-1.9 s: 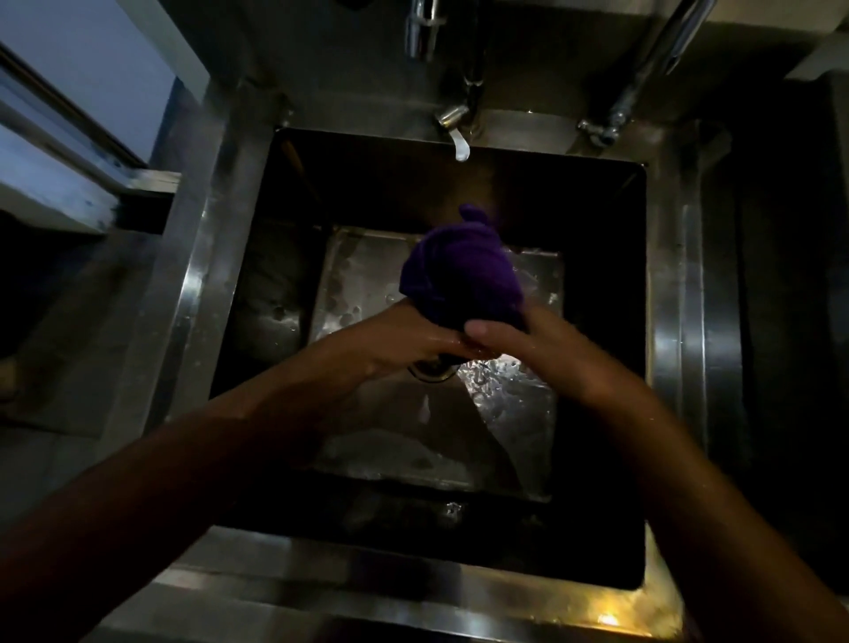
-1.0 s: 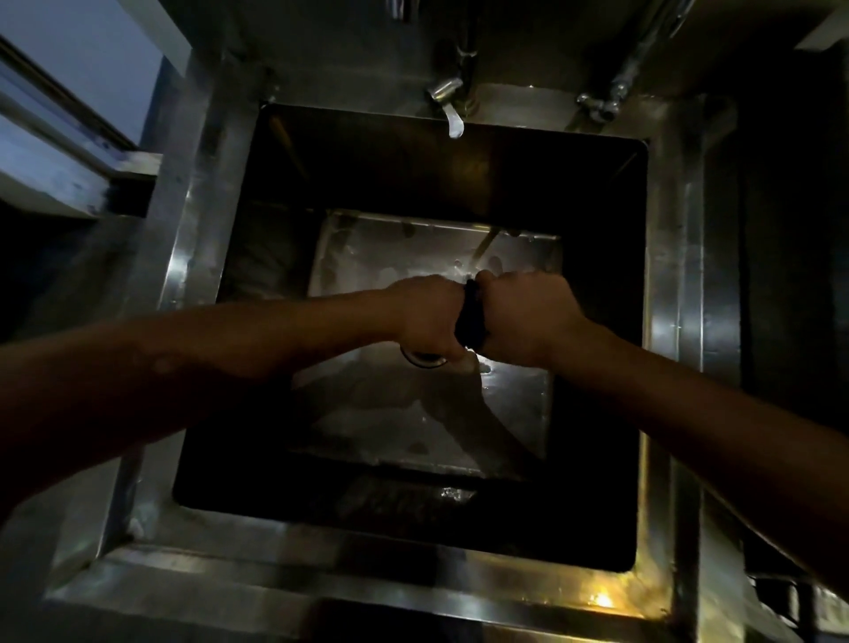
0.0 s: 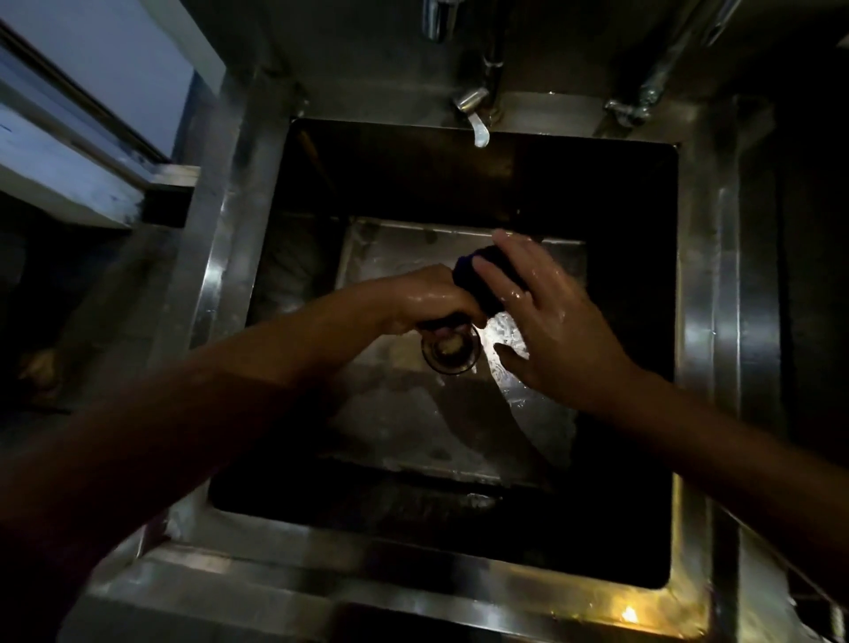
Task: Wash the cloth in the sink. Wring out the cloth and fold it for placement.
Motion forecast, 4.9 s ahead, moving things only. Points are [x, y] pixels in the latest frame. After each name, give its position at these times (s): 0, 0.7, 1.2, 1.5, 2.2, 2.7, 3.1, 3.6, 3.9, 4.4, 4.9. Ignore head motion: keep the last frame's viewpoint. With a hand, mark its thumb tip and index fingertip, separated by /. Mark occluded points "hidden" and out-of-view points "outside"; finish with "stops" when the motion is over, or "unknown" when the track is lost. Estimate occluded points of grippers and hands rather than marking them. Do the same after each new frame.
purple cloth: [478, 281] [515, 332] [510, 316] [519, 291] [495, 304] [496, 300] [490, 310] [575, 257] [667, 253] hidden hidden
left hand: [480, 320]/[477, 319] [504, 361]/[497, 347] [521, 323]/[520, 292] [525, 280]/[536, 244] [498, 350]/[489, 350] [481, 327]/[473, 315] [461, 315]/[490, 293] [551, 268]/[580, 209] [643, 343]/[662, 197] unknown
right hand: [486, 330]/[485, 255] [515, 353]/[506, 304] [498, 349]/[504, 337] [507, 335]/[517, 324] [510, 352]/[476, 255] [504, 321]/[526, 323] [465, 355]/[470, 342] [544, 314]/[564, 270] [637, 347]/[698, 176] unknown

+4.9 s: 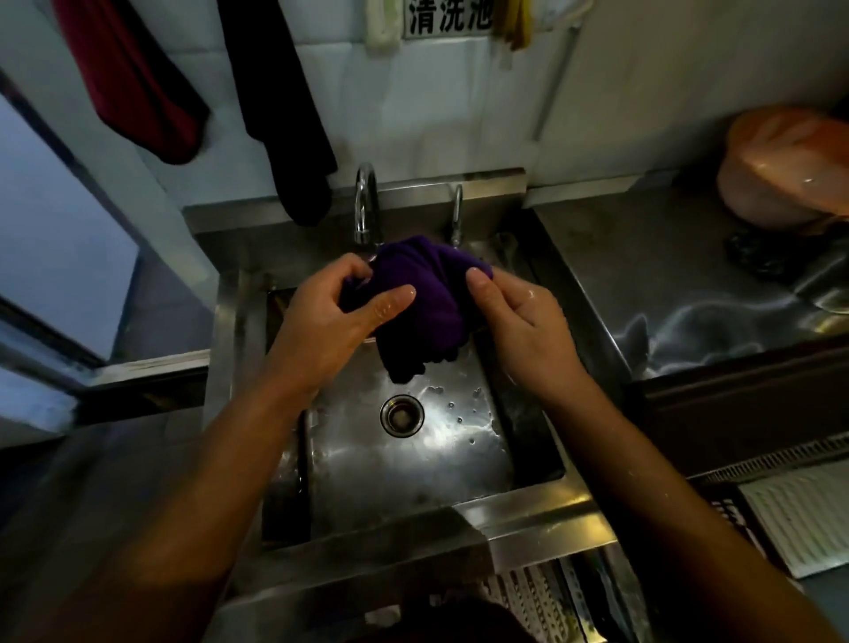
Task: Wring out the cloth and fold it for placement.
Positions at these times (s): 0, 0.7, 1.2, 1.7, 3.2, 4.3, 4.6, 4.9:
purple cloth: [422, 302] [473, 402] [651, 442] [654, 425] [566, 434] [758, 465] [843, 462] outside
left hand: [410, 293]/[391, 289] [398, 331]/[395, 336] [549, 387]/[560, 364] [534, 290]/[589, 288] [542, 300]/[504, 253] [717, 336]/[704, 368] [812, 342]/outside [772, 338]/[754, 317]
right hand: [476, 276]/[449, 269] [532, 317]/[502, 304] [815, 319]/[780, 312] outside [714, 415]/[712, 390] outside outside/[830, 367] outside

